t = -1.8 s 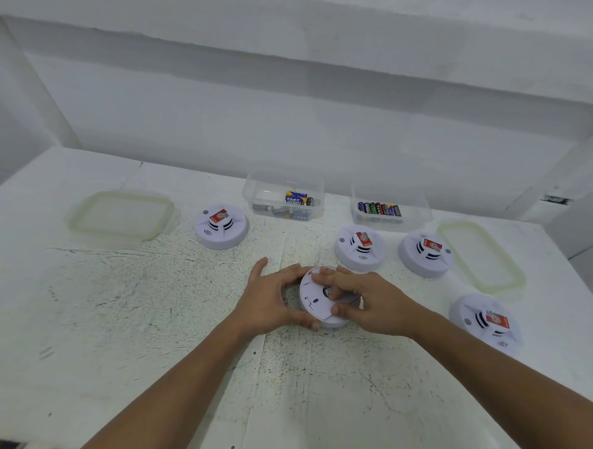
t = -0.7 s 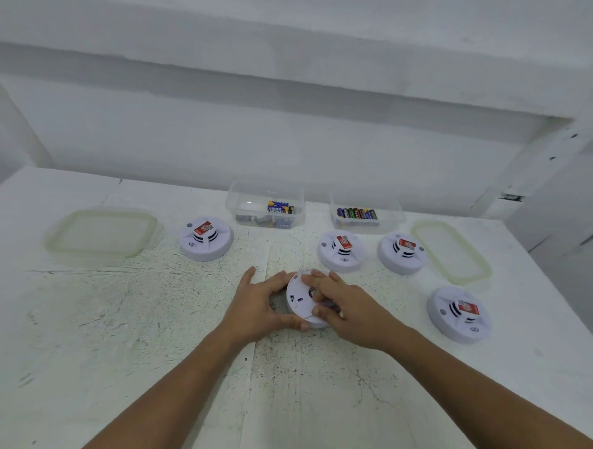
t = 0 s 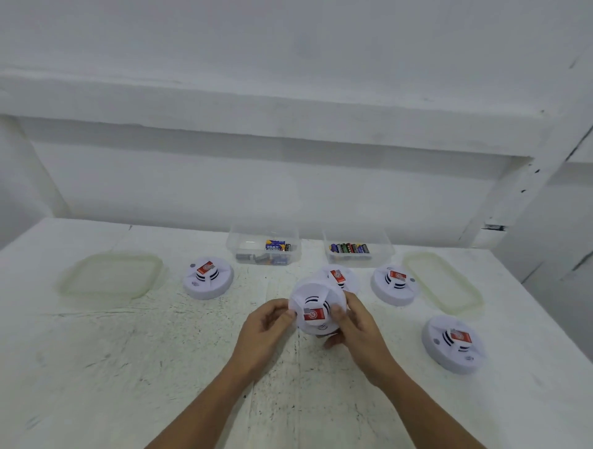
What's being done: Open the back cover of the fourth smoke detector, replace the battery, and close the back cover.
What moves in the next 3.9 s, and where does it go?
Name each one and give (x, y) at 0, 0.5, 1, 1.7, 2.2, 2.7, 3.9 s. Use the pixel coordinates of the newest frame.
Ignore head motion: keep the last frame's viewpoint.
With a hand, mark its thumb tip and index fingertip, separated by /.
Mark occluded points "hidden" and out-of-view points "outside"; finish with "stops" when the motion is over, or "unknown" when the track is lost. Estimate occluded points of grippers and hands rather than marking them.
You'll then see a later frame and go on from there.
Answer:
white round smoke detector: (317, 306) (312, 313) stops
left hand: (294, 309)/(300, 308) (290, 319)/(291, 310) (288, 324)/(289, 316) stops
right hand: (332, 303)/(322, 293) (329, 309)/(313, 311) (328, 313)/(314, 321) stops

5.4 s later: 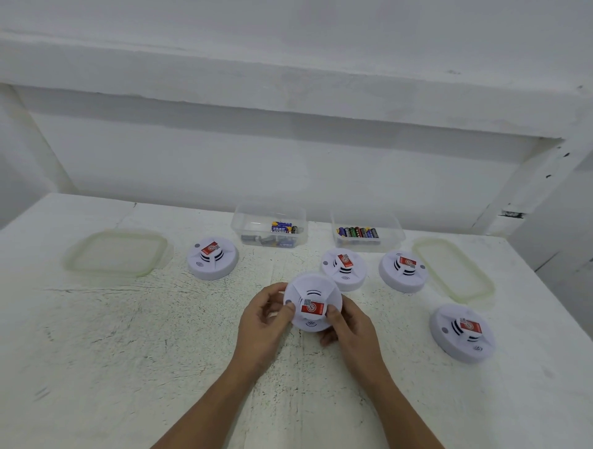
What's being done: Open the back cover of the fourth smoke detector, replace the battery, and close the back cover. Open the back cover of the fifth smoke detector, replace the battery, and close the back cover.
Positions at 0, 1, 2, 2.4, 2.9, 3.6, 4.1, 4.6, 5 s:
white round smoke detector: (312, 302) (278, 259) stops
white round smoke detector: (212, 257) (212, 257) (210, 255) (207, 253) (242, 273) (313, 321) stops
left hand: (293, 303)/(291, 286) (263, 270)/(262, 255) (190, 259)/(186, 259) (188, 260)/(189, 246) (223, 261)/(217, 260) (298, 341)/(290, 307) (314, 356)/(306, 299) (315, 348)/(306, 300) (329, 364)/(316, 292)
right hand: (330, 303)/(319, 298) (291, 259)/(297, 256) (216, 262)/(230, 250) (217, 262)/(219, 251) (267, 263)/(268, 270) (329, 320)/(327, 308) (317, 336)/(312, 321) (321, 333)/(317, 317) (318, 329)/(315, 290)

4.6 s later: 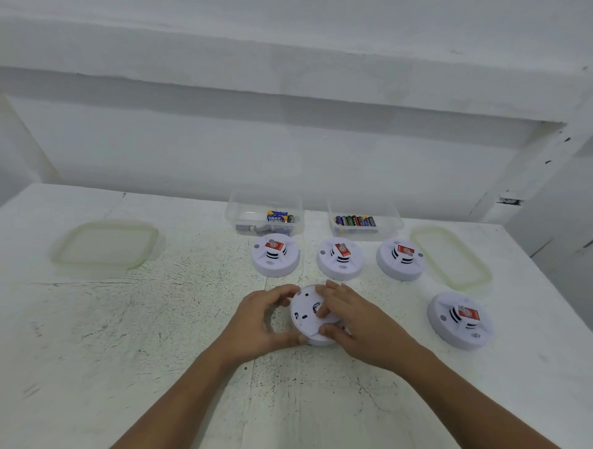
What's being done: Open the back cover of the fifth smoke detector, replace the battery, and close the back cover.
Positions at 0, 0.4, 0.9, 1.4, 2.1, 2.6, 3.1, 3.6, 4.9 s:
white oblong back cover: (316, 311) (311, 309) (312, 307) (310, 308) (314, 306) (337, 283) (377, 303) hidden (383, 304)
blue and yellow battery: hidden hidden hidden hidden hidden (312, 312) (312, 312) (312, 312) (321, 286)
left hand: (313, 338)/(304, 290) (328, 354)/(314, 282) (322, 348)/(315, 284) (328, 345)/(314, 280) (328, 348)/(316, 284) (330, 350)/(314, 284) (332, 346)/(311, 278) (333, 354)/(312, 278) (330, 344)/(316, 277)
right hand: (319, 323)/(315, 308) (317, 319)/(313, 280) (322, 319)/(308, 297) (341, 319)/(308, 298) (332, 316)/(320, 311) (337, 298)/(340, 284) (374, 328)/(375, 305) (346, 288)/(343, 284) (316, 290)/(324, 283)

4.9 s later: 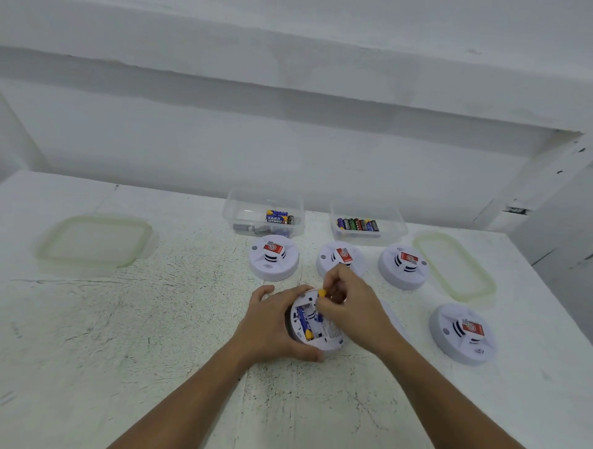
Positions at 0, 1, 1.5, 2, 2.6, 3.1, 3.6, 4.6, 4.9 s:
blue and yellow battery: (322, 294) (364, 245) (380, 226) (380, 226) (380, 226) (380, 226) (380, 226) hidden hidden
blue and yellow battery: (305, 324) (305, 324) (305, 324) (305, 324) (305, 319) (306, 318) (311, 318) (367, 224) (366, 224)
right hand: (317, 299)/(325, 292) (387, 216)/(381, 216) (398, 197)/(391, 203) (327, 319)/(318, 315) (314, 329)/(312, 329) (321, 329)/(322, 331) (324, 316)/(316, 317) (375, 226)/(365, 230) (377, 226)/(366, 229)

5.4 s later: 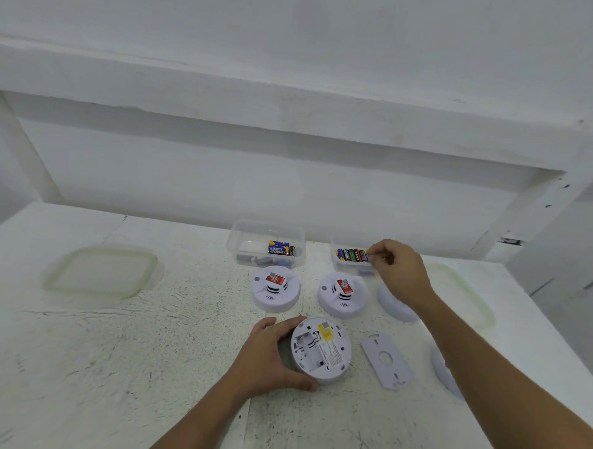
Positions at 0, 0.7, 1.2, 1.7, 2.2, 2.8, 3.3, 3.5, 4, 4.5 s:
white round smoke detector: (321, 348) (226, 337) (206, 305) (207, 304) (207, 303) (200, 304) stops
black battery: hidden hidden hidden hidden (242, 232) (202, 300) (194, 306) stops
left hand: (322, 391)/(312, 317) (220, 380)/(222, 317) (200, 339)/(200, 283) (201, 335)/(199, 279) (198, 336)/(199, 280) (198, 340)/(201, 283) (193, 335)/(196, 280) stops
right hand: (377, 256)/(369, 256) (244, 328)/(250, 317) (246, 241)/(241, 249) (253, 250)/(252, 248) (249, 238)/(247, 237) (206, 301)/(203, 293) (189, 312)/(189, 308) (197, 314)/(188, 306) stops

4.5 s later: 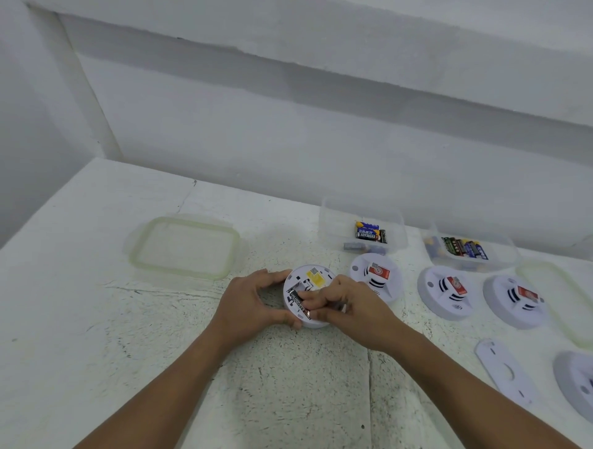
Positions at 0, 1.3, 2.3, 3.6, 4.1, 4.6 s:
black battery: hidden hidden (340, 237) (309, 299) stops
right hand: (309, 313)/(299, 303) (362, 233)/(358, 234) (345, 233)/(343, 218) (300, 289)/(300, 280) (301, 290)/(302, 285) (300, 285)/(301, 271)

